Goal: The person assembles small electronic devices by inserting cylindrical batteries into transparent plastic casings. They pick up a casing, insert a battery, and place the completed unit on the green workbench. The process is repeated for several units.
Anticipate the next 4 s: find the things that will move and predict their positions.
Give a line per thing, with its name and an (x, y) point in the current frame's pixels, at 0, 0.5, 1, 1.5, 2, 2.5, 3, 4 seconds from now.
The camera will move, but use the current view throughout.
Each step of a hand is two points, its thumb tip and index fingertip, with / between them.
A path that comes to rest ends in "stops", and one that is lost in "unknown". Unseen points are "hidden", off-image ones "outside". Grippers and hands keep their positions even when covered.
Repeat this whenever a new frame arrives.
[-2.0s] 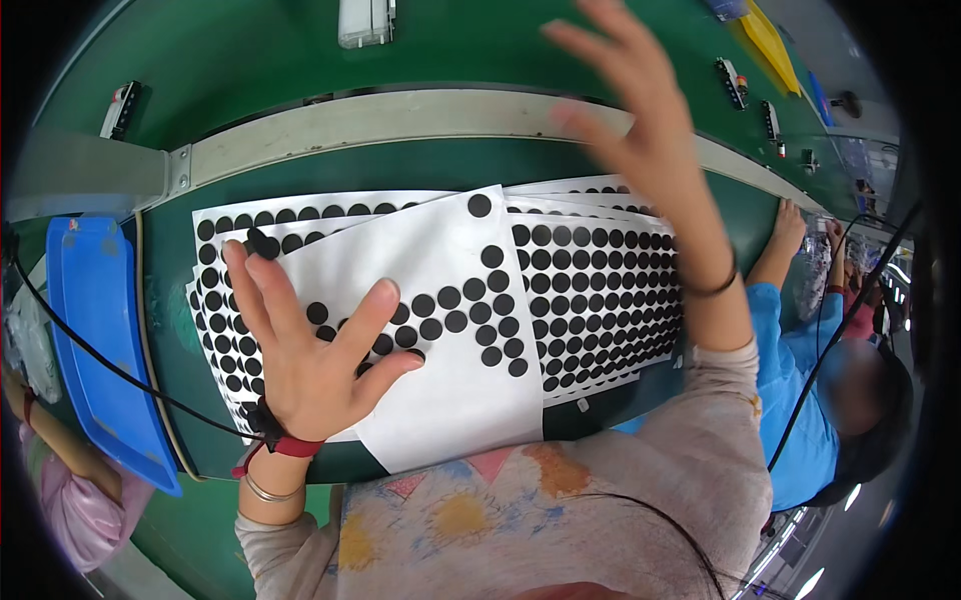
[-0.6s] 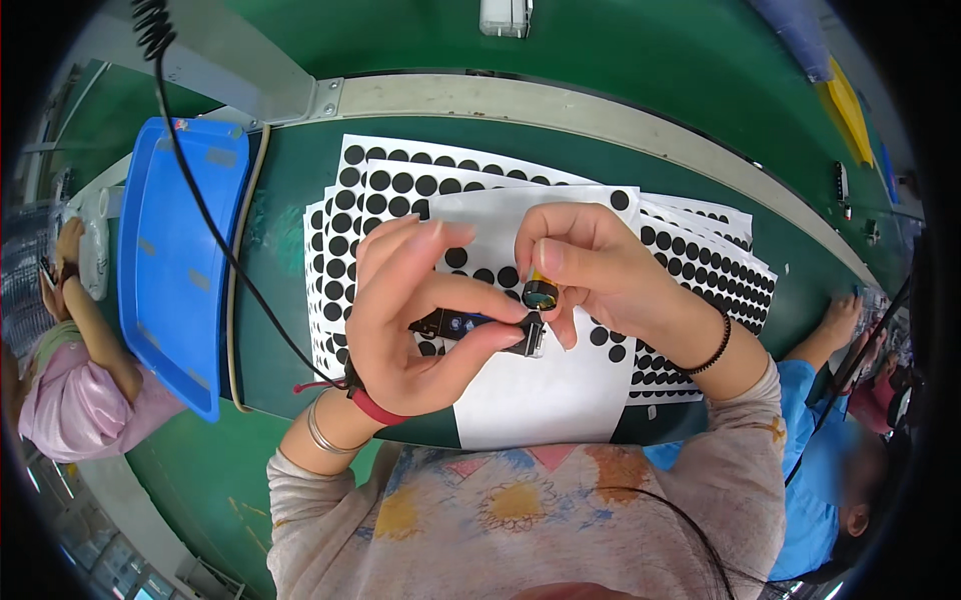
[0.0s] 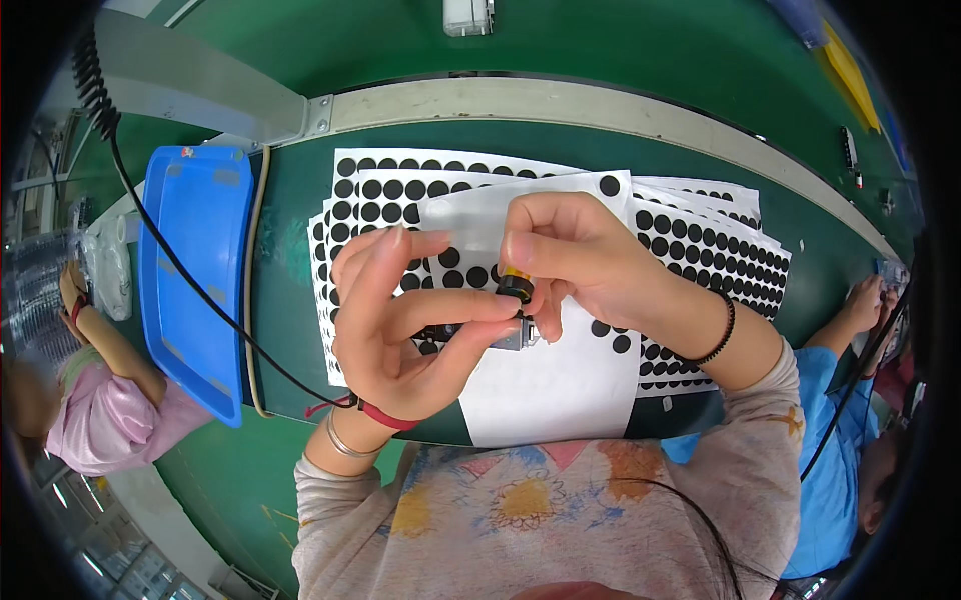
clear plastic device with wired battery: (483, 330) (490, 332) (519, 306) (477, 226) (454, 277) (515, 278) (523, 268) (504, 262)
left hand: (494, 316)/(401, 219) (517, 314)/(433, 208) (535, 331)/(501, 215) (454, 260)/(404, 180) (446, 284)/(431, 236) (492, 308)/(439, 226) (501, 293)/(469, 249) (485, 285)/(431, 196)
right hand: (504, 240)/(519, 277) (499, 257)/(525, 289) (546, 216)/(535, 248) (567, 272)/(514, 238) (551, 363)/(497, 298) (505, 323)/(479, 202) (508, 310)/(488, 190) (498, 313)/(482, 207)

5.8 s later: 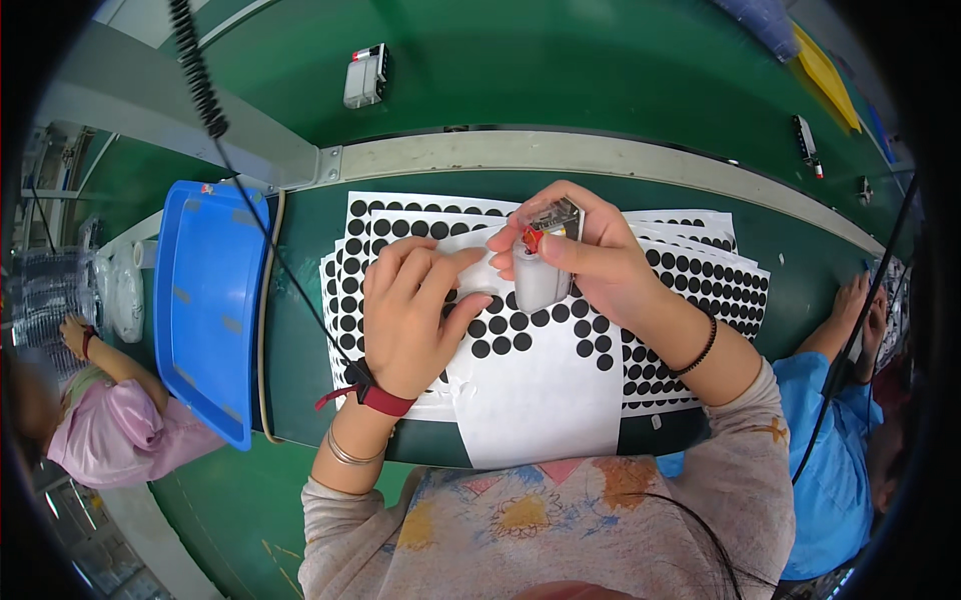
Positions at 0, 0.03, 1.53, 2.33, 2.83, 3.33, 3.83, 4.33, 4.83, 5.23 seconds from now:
clear plastic device with wired battery: (545, 258) (545, 257) (539, 254) (538, 261) (536, 261) (534, 262) (570, 74) (557, 66) stops
clear plastic device with wired battery: (805, 139) (805, 139) (805, 139) (805, 139) (805, 139) (805, 139) (805, 139) (805, 139) (797, 127) (592, 230)
left hand: (480, 298)/(476, 257) (479, 299)/(475, 257) (480, 296)/(472, 257) (479, 295)/(472, 253) (466, 291)/(462, 244) (451, 289)/(445, 243) (446, 276)/(407, 212) (440, 274)/(380, 198) (433, 267)/(358, 195) (391, 298)/(311, 241)
right hand: (541, 243)/(520, 219) (540, 243)/(519, 219) (523, 253)/(512, 221) (518, 262)/(510, 226) (524, 259)/(512, 221) (528, 247)/(512, 219) (533, 50)/(545, 42) (727, 71)/(762, 66) (783, 117)/(796, 122) (679, 122)/(624, 148)

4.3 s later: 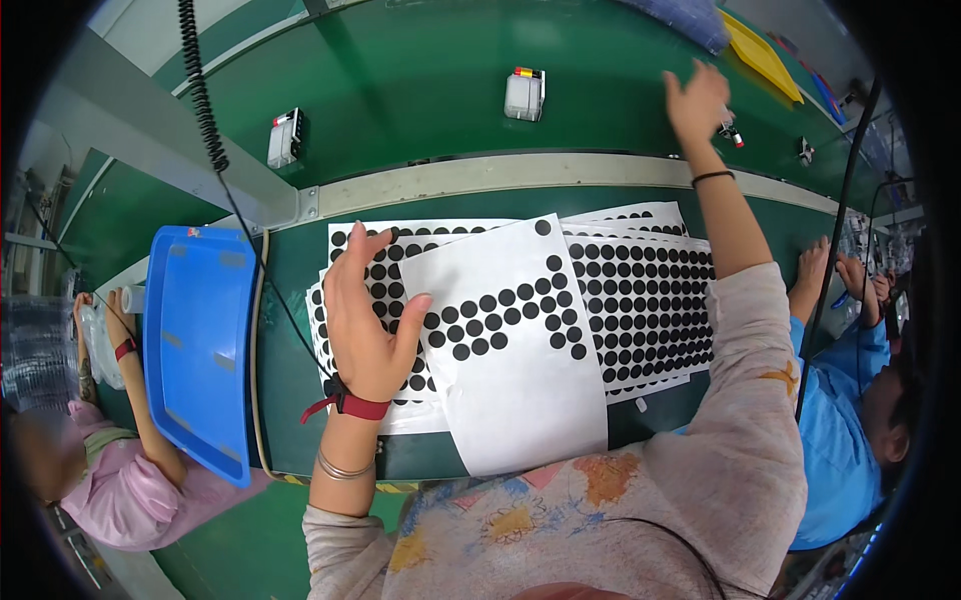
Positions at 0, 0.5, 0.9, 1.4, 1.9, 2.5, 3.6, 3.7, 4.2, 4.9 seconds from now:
clear plastic device with wired battery: (724, 118) (714, 108) (540, 221) (507, 358) (502, 363) (491, 364) (452, 320) (445, 327) (445, 317) (466, 307)
left hand: (417, 291)/(359, 227) (411, 285)/(339, 226) (377, 315)/(304, 266) (451, 328)/(357, 258) (443, 322)/(402, 280) (451, 312)/(389, 253) (444, 331)/(386, 281) (450, 344)/(384, 293) (450, 332)/(411, 248) (423, 331)/(393, 273)
right hand: (656, 73)/(689, 61) (714, 104)/(727, 106) (604, 127)/(561, 158) (466, 265)/(449, 297) (456, 272)/(442, 302) (458, 275)/(439, 294) (459, 332)/(422, 284) (460, 351)/(426, 302) (465, 351)/(445, 304) (474, 322)/(457, 278)

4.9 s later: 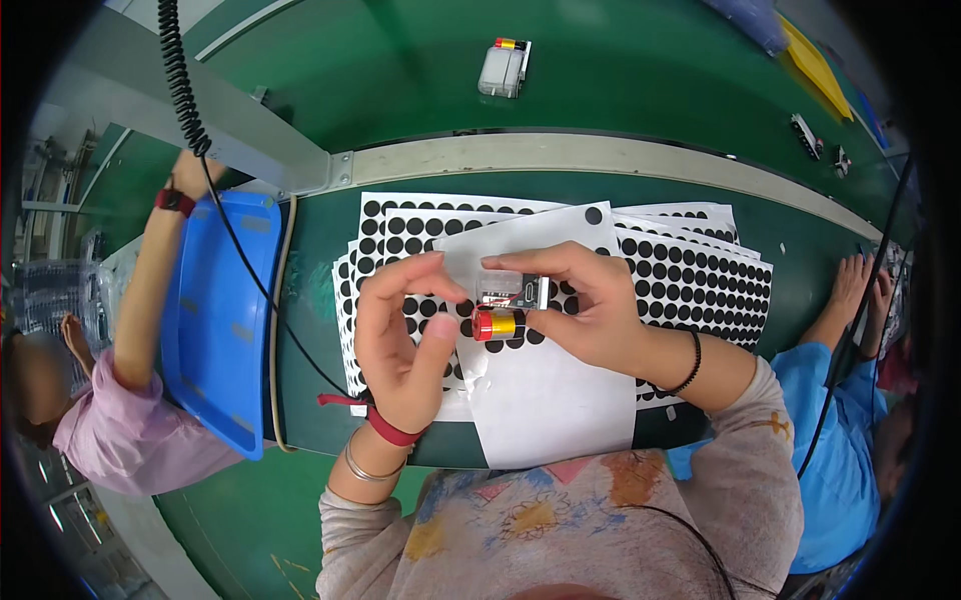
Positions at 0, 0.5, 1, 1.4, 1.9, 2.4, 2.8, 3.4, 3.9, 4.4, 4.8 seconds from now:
clear plastic device with wired battery: (508, 295) (513, 300) (512, 301) (505, 303) (513, 317) (529, 282) (526, 273) (523, 275) (519, 280) (505, 297) (498, 304)
left hand: (462, 324)/(433, 257) (477, 324)/(428, 235) (472, 321)/(407, 228) (456, 317)/(384, 223) (470, 322)/(406, 223) (521, 334)/(474, 288) (520, 338)/(497, 299) (522, 346)/(512, 321) (520, 320)/(497, 292) (501, 323)/(471, 238) (497, 335)/(492, 242)
right hand: (516, 316)/(504, 267) (535, 307)/(504, 267) (546, 305)/(504, 268) (535, 309)/(496, 271) (529, 319)/(497, 286) (525, 314)/(528, 260) (520, 311)/(521, 251) (528, 313)/(516, 255) (514, 323)/(511, 261) (525, 330)/(496, 269) (521, 337)/(496, 274)

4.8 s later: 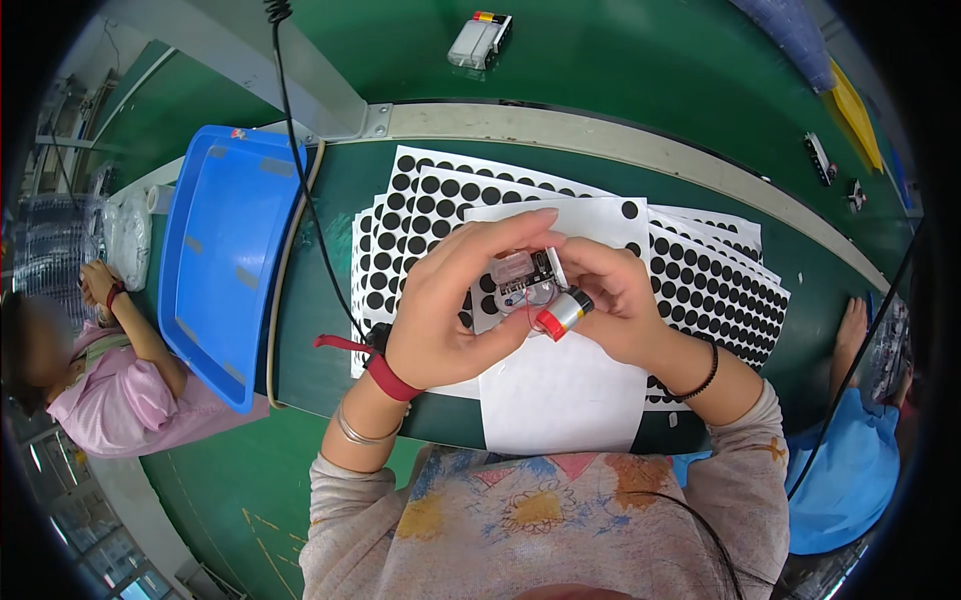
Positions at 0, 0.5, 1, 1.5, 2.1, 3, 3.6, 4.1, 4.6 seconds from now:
clear plastic device with wired battery: (529, 279) (522, 287) (536, 264) (538, 253) (565, 252) (559, 281) (608, 247) (664, 57) (656, 62)
clear plastic device with wired battery: (820, 157) (820, 157) (820, 157) (820, 157) (820, 157) (820, 157) (820, 157) (820, 157) (799, 136)
left hand: (523, 311)/(536, 213) (524, 302)/(536, 216) (550, 300)/(528, 251) (535, 273)/(498, 243) (542, 281)/(517, 256) (539, 303)/(536, 233) (576, 321)/(551, 210) (554, 298)/(584, 257) (547, 292)/(578, 268)
right hand: (546, 317)/(530, 248) (544, 310)/(524, 258) (548, 289)/(542, 226) (540, 290)/(545, 230) (561, 282)/(571, 218) (557, 299)/(551, 253) (633, 183)/(598, 175) (614, 33)/(635, 28) (803, 126)/(826, 130)

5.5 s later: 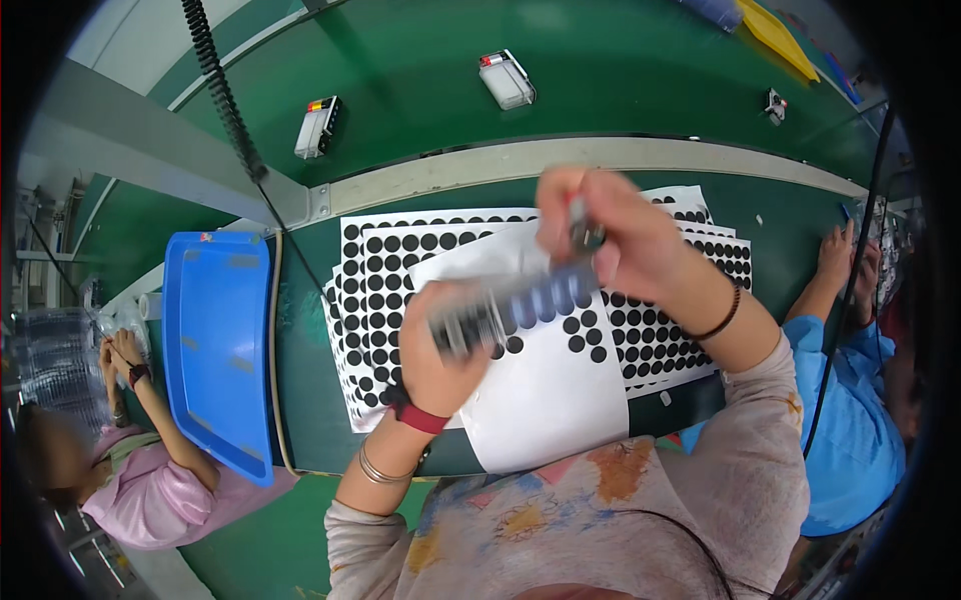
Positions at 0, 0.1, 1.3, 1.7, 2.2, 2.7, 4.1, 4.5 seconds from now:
clear plastic device with wired battery: (514, 307) (529, 377) (481, 375) (487, 343) (472, 313) (465, 318) (476, 287) (480, 284)
left hand: (484, 309)/(475, 298) (456, 298)/(444, 280) (486, 327)/(443, 293) (515, 354)/(479, 313) (522, 355)/(469, 293) (468, 327)/(435, 258) (477, 315)/(441, 290) (457, 298)/(449, 276)
right hand: (586, 174)/(551, 225) (557, 234)/(531, 285) (479, 275)/(479, 315) (497, 299)/(455, 282) (489, 352)/(450, 287) (494, 347)/(453, 300) (488, 311)/(475, 254) (487, 308)/(478, 255)

